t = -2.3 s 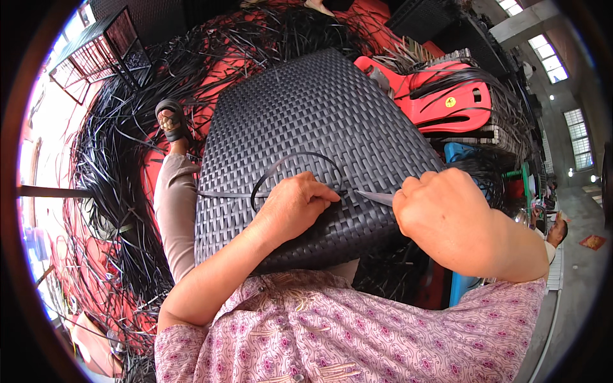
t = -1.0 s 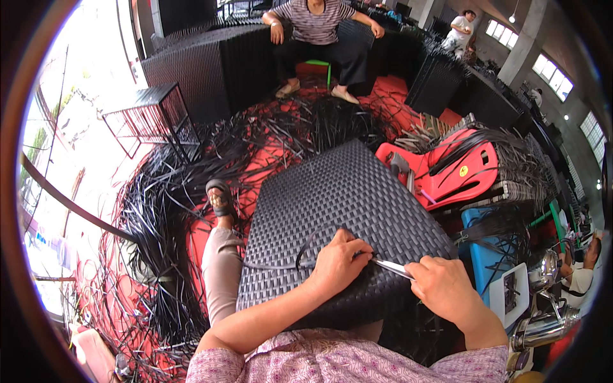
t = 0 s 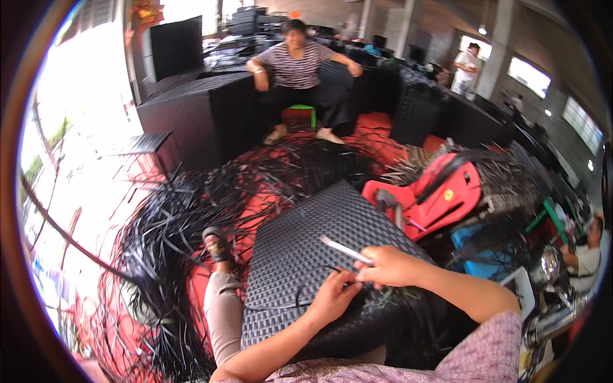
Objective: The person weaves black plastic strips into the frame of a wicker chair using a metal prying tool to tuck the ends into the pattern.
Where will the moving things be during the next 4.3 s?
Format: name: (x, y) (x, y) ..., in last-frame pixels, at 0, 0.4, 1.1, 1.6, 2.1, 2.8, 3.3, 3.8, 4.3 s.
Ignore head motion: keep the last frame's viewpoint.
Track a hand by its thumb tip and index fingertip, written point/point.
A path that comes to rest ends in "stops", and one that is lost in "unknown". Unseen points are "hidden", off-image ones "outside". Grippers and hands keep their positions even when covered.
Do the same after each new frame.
metal prying tool: (352, 253) (341, 266) (358, 249) (394, 224) (414, 225) (506, 189) (540, 151) (465, 194) (310, 287)
black plastic weaving strip: (321, 269) (314, 274) (300, 275) (342, 291) (330, 274) (385, 276) (452, 231) (304, 262) (254, 272)
left hand: (356, 287)/(356, 280) (353, 289)/(354, 281) (329, 289)/(321, 259) (317, 318)/(328, 293) (324, 260)/(328, 249) (342, 267)/(347, 259) (420, 249)/(425, 236) (239, 195)/(275, 187) (186, 234)/(203, 227)
right hand: (357, 276)/(361, 271) (352, 289)/(354, 283) (379, 267)/(372, 260) (409, 250)/(405, 243) (425, 247)/(422, 240) (502, 199)/(499, 192) (531, 163)/(528, 153) (451, 215)/(435, 201) (325, 299)/(327, 287)

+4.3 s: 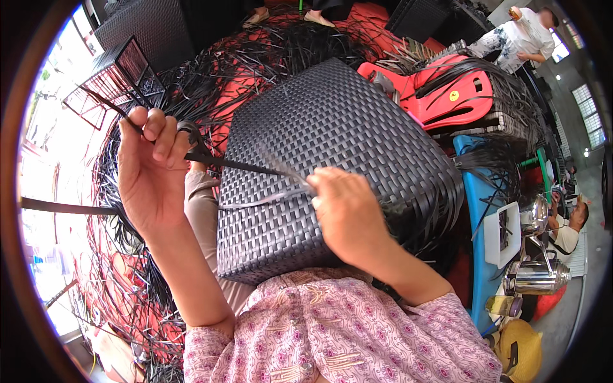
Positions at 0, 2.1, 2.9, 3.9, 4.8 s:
metal prying tool: (299, 179) hidden (378, 241) (401, 164) (413, 161)
black plastic weaving strip: (220, 162) (338, 223) (350, 186) (357, 182) (361, 178)
left hand: (121, 126)/(142, 107) (386, 166)/(388, 165) (350, 187)/(348, 185) (351, 184)/(346, 181) (360, 184)/(355, 180)
right hand: (318, 196)/(320, 180) (344, 273)/(331, 250) (412, 248)/(395, 233) (424, 159)/(428, 163) (437, 163)/(430, 153)

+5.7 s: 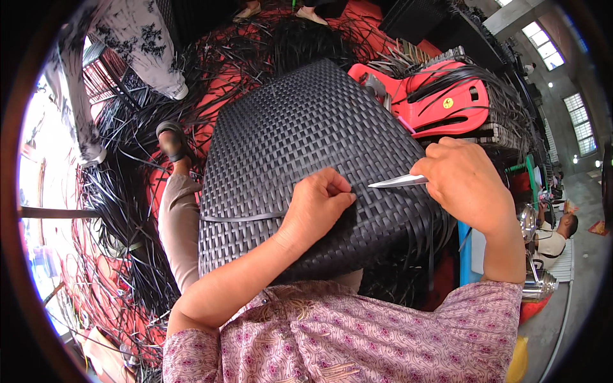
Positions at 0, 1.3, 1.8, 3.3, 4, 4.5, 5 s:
metal prying tool: (406, 180) (381, 139) stops
right hand: (430, 181)/(428, 178) (393, 154)/(395, 148) stops

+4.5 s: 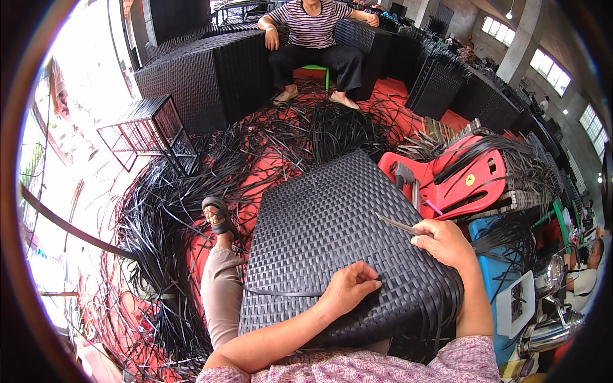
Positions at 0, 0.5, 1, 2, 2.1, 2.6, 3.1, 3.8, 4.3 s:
metal prying tool: (405, 227) (406, 226) (405, 225) (400, 217) (401, 215) (391, 214) (397, 216) (390, 218) (384, 224)
left hand: (378, 283)/(373, 281) (378, 283)/(373, 281) (377, 283)/(373, 280) (373, 285)/(368, 281) (374, 284)/(369, 280) (372, 283)/(365, 278) (370, 288)/(366, 282) (369, 291)/(363, 289) (371, 290)/(366, 287)
right hand: (415, 242)/(417, 235) (415, 242)/(416, 233) (416, 241)/(417, 235) (408, 229)/(405, 225) (409, 226)/(405, 222) (400, 223)/(398, 218) (411, 234)/(408, 230) (405, 237)/(400, 229) (405, 242)/(402, 237)

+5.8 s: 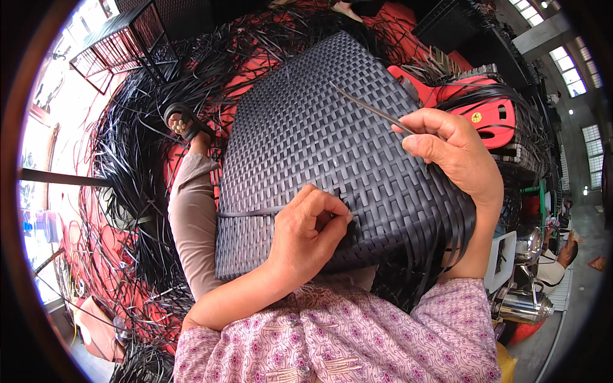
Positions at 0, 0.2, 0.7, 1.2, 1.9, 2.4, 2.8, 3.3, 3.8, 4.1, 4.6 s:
metal prying tool: (383, 115) (382, 115) (382, 116) (381, 115) (383, 117) (384, 117) (382, 112) (385, 118) (383, 118) (383, 118) (385, 136)
black plastic weaving strip: (349, 216) (351, 211) (347, 206) (352, 196) (361, 189) (362, 187) (361, 186) (372, 189) (330, 193) (341, 196) (343, 197)
left hand: (346, 218)/(340, 216) (346, 213)/(338, 211) (345, 210)/(338, 208) (351, 201)/(343, 199) (360, 196)/(355, 185) (362, 194)/(359, 187) (369, 189)/(365, 181) (366, 193)/(364, 184) (350, 163)/(344, 168) (346, 206)/(333, 192) (340, 196)/(332, 190)
right hand: (408, 142)/(401, 136) (407, 143)/(400, 137) (405, 144)/(399, 137) (405, 142)/(397, 136) (406, 144)/(397, 133) (407, 144)/(396, 134) (410, 142)/(399, 130) (408, 145)/(400, 138) (407, 145)/(399, 138) (407, 146)/(399, 137) (406, 159)/(401, 144)

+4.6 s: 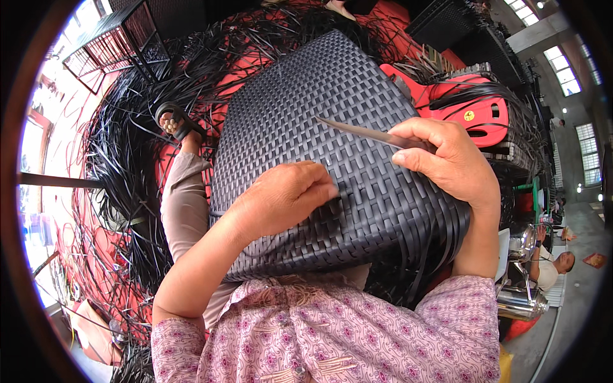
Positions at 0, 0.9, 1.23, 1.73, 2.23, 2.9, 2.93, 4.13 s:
metal prying tool: (378, 135) (380, 129) (379, 128) (380, 126) (379, 122) (380, 119) (380, 119) (397, 100)
black plastic weaving strip: (335, 197) (358, 188) (360, 193) (350, 191) (338, 196) (372, 183) (372, 183) (382, 170)
left hand: (333, 196)/(324, 190) (351, 195)/(349, 188) (353, 200)/(361, 188) (346, 194)/(346, 186) (327, 200)/(338, 189) (368, 193)/(372, 176) (367, 192)/(372, 177) (385, 169)/(387, 165)
right hand: (400, 159)/(395, 143) (397, 154)/(391, 140) (397, 155)/(390, 139) (398, 152)/(390, 138) (398, 150)/(390, 136) (401, 148)/(392, 134) (401, 148)/(392, 134) (412, 136)/(404, 118)

